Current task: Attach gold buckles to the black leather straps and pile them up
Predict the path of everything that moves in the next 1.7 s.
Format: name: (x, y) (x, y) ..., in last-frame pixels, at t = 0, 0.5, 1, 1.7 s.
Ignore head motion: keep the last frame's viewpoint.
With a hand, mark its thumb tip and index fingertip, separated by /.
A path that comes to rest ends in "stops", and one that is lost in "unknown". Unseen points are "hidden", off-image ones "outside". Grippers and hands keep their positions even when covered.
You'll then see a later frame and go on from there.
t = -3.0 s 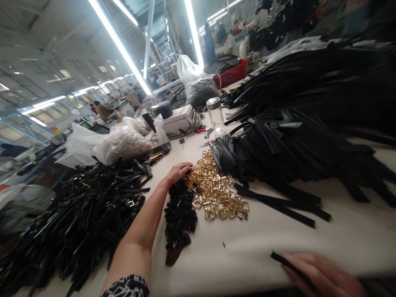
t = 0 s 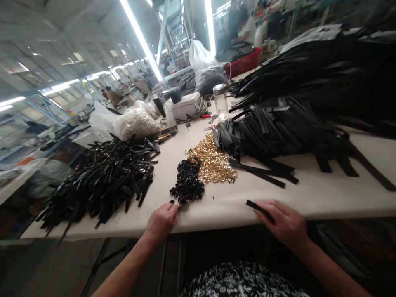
black leather strap: (259, 209) (260, 211) (260, 209) (259, 230)
brown leather piece: (179, 196) (177, 181) (181, 161) (186, 131)
left hand: (173, 212)/(178, 210) (176, 176)/(183, 177) (177, 160)/(177, 160) (181, 213)/(181, 205)
right hand: (255, 209)/(254, 204) (258, 209)/(255, 205) (256, 210)/(253, 206) (253, 228)/(253, 233)

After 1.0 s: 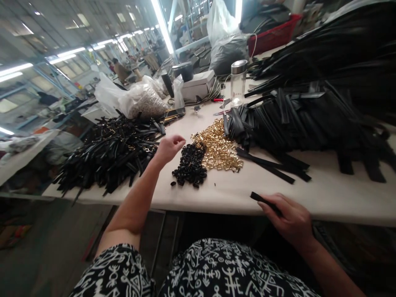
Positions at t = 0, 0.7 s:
black leather strap: (265, 202) (262, 222)
brown leather piece: (189, 143) (198, 111)
left hand: (184, 142)/(184, 143) (184, 194)/(184, 187)
right hand: (261, 202)/(259, 198) (257, 219)/(255, 223)

